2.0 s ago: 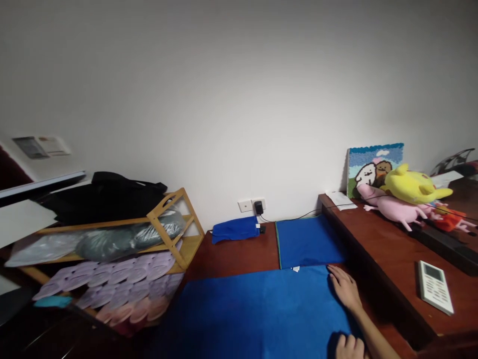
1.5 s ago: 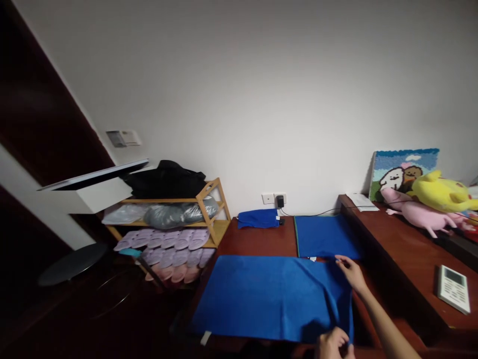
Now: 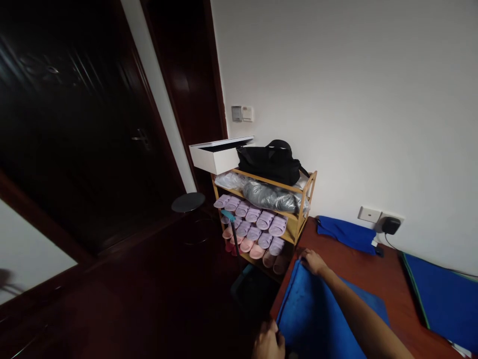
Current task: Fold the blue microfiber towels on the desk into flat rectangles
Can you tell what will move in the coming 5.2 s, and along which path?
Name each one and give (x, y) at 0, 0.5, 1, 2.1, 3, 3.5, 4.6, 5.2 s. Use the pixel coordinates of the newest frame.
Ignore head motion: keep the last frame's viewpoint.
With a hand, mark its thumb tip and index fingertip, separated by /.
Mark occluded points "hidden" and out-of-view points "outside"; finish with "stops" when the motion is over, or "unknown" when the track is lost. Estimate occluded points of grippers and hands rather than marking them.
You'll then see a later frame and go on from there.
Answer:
light blue microfiber towel: (321, 319) (323, 321) (351, 348) hidden hidden outside (348, 297) (358, 323)
left hand: (275, 337)/(279, 330) (279, 332)/(280, 330) (286, 318)/(284, 320) outside outside (358, 280)/(349, 276) (298, 289)/(301, 292) (300, 323)/(303, 327)
right hand: (303, 262)/(298, 259) (310, 263)/(308, 262) (363, 292)/(362, 288) unknown

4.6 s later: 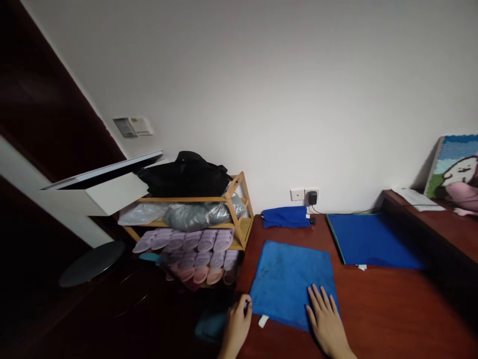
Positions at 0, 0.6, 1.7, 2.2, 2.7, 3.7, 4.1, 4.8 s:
light blue microfiber towel: (293, 281) (301, 302) (301, 305) (301, 307) (304, 308) (299, 308) (291, 305) (299, 305)
left hand: (248, 304)/(253, 304) (252, 340)/(257, 341) (270, 326)/(264, 303) (281, 317)/(274, 295) (305, 294)/(299, 276) (280, 291)/(273, 272) (324, 276)/(319, 260) (275, 269)/(268, 256)
right hand: (305, 305)/(304, 286) (345, 339)/(340, 313) (337, 316)/(337, 294) (328, 296)/(330, 278) (330, 298)/(330, 279) (322, 273)/(324, 259) stops

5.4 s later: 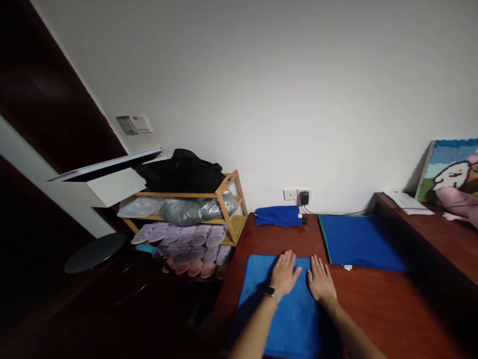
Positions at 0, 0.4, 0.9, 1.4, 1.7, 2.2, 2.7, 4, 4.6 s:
light blue microfiber towel: (285, 303) (286, 301) (285, 301) (271, 297) (285, 300) (286, 300) (284, 297) (286, 293) (284, 290)
left hand: (297, 268)/(294, 253) (276, 267)/(272, 254) (265, 261)/(258, 249) (299, 272)/(297, 258) (263, 263)/(258, 252) (274, 263)/(271, 249) (278, 281)/(271, 266) (283, 299)/(276, 280) (258, 300)/(252, 282)
right hand: (310, 272)/(312, 258) (309, 271)/(313, 258) (309, 271)/(313, 257) (309, 272)/(312, 258) (309, 271)/(313, 257) (309, 275)/(314, 262) (310, 282)/(314, 268) (314, 305)/(319, 286) (316, 331)/(319, 307)

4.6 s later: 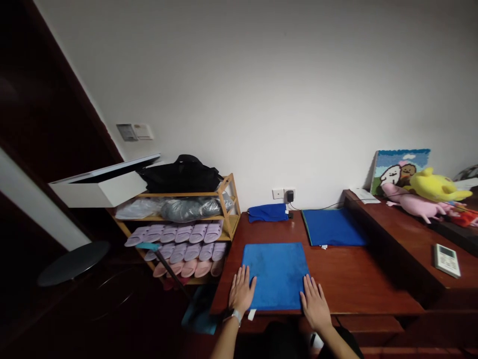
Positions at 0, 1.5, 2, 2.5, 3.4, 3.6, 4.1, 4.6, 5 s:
light blue microfiber towel: (275, 274) (262, 274) (262, 274) (262, 274) (259, 282) (256, 289) outside outside (359, 321)
stack of folded dark blue and green towels: (332, 227) (334, 224) (333, 231) (337, 262) (342, 271) stops
right hand: (301, 293)/(303, 278) (319, 242)/(318, 234) (319, 243)/(319, 236) (316, 281)/(317, 267) (300, 327)/(288, 322) (308, 326)/(293, 319) (391, 342)/(368, 321) outside (431, 269)/(416, 265)

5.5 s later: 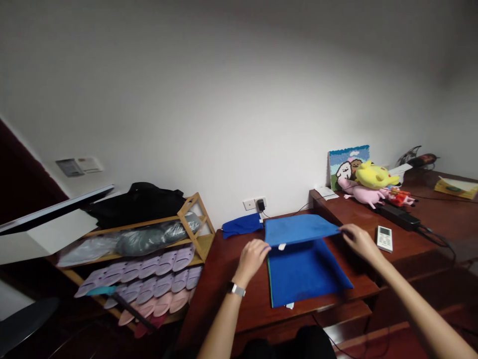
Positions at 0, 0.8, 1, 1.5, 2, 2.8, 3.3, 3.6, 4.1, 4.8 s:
light blue microfiber towel: (300, 229) (304, 264) (302, 264) (302, 266) (303, 270) (304, 271) (302, 272) (303, 271) (303, 269) (301, 261)
left hand: (270, 248)/(271, 249) (276, 298)/(280, 299) (285, 275)/(290, 273) (287, 279)/(284, 265) (295, 248)/(291, 240) (304, 243)/(300, 235) (281, 244)/(274, 239) (285, 240)/(278, 236) (290, 262)/(282, 251) (312, 269)/(306, 255)
right hand: (344, 234)/(337, 232) (349, 281)/(344, 279) (332, 268)/(328, 263) (324, 260)/(321, 256) (310, 242)/(310, 235) (311, 242)/(313, 234) (310, 242)/(315, 234) (311, 242)/(315, 234) (311, 242)/(316, 234) (327, 269)/(327, 258)

